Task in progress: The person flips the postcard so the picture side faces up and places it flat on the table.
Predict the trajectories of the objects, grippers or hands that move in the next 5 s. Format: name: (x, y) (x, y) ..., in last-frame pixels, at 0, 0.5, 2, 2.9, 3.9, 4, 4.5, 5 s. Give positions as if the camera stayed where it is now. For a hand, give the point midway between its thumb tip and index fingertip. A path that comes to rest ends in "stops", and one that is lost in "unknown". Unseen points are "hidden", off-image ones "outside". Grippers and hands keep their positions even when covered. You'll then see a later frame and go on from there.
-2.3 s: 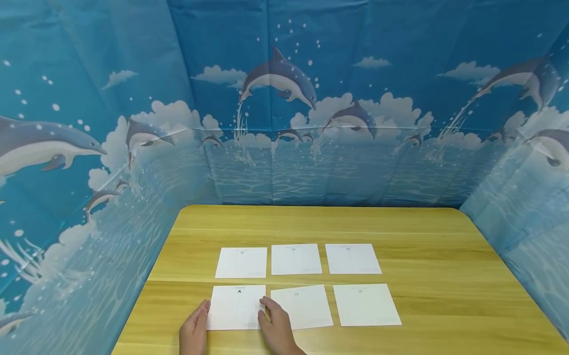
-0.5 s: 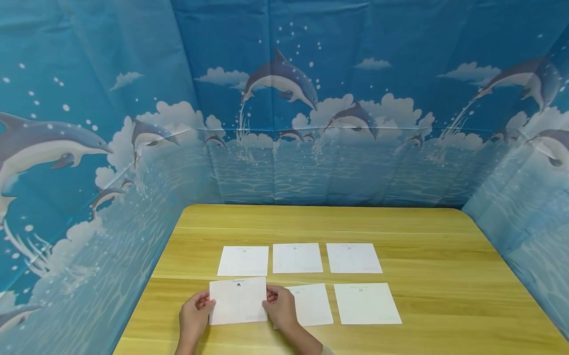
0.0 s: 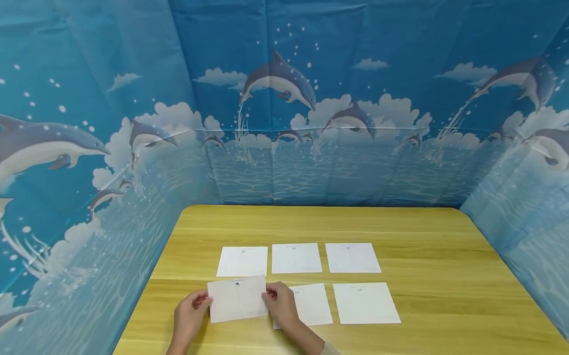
postcard with red lettering: (237, 299) (237, 301) (237, 320) (234, 325) (233, 317) (233, 315) (232, 311) (233, 309)
left hand: (219, 295) (218, 298) (216, 324) (215, 325) (217, 320) (216, 319) (213, 313) (217, 310)
right hand: (272, 292) (272, 293) (273, 315) (272, 319) (265, 315) (264, 314) (264, 311) (265, 308)

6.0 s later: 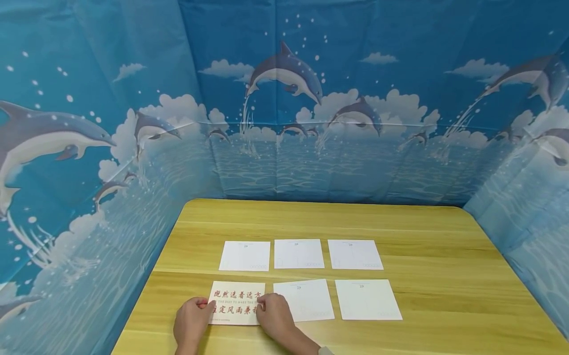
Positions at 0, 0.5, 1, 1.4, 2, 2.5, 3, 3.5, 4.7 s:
left hand: (219, 304) (219, 304) (218, 304) (224, 297) (271, 296) (282, 298) stops
right hand: (266, 305) (266, 307) (265, 308) (273, 311) (293, 298) (320, 292) (338, 292) (339, 293) (338, 298)

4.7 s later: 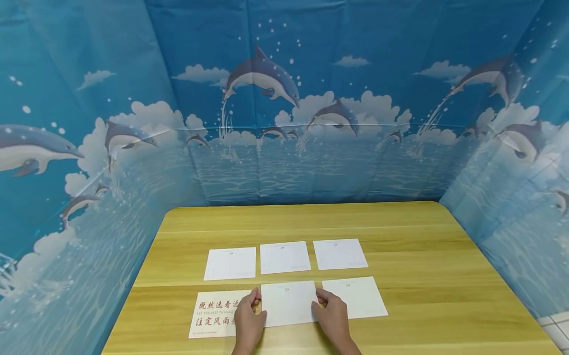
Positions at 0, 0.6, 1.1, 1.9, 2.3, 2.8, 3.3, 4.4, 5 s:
postcard with blue stripes and lettering: (289, 304) (290, 302) (290, 299) (288, 298) (289, 297) (290, 300) (290, 303) (291, 313) (292, 315)
left hand: (269, 302) (272, 296) (270, 293) (270, 292) (270, 295) (272, 298) (271, 304) (273, 318) (272, 321)
right hand: (324, 298) (326, 296) (322, 291) (322, 287) (324, 290) (327, 293) (328, 298) (329, 313) (330, 316)

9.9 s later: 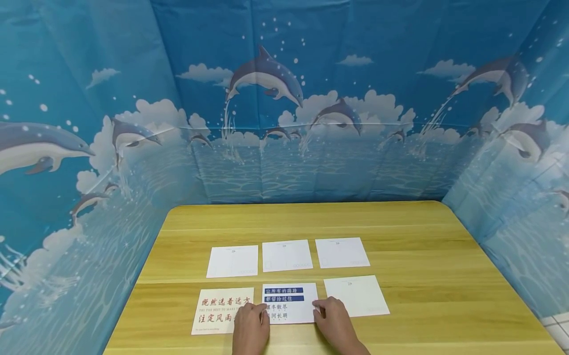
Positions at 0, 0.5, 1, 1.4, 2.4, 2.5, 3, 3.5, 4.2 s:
left hand: (276, 310) (275, 312) (275, 312) (276, 311) (332, 291) (336, 294) (337, 299) (340, 292) (341, 294)
right hand: (322, 309) (323, 309) (323, 310) (325, 310) (373, 288) (379, 287) (391, 288) stops

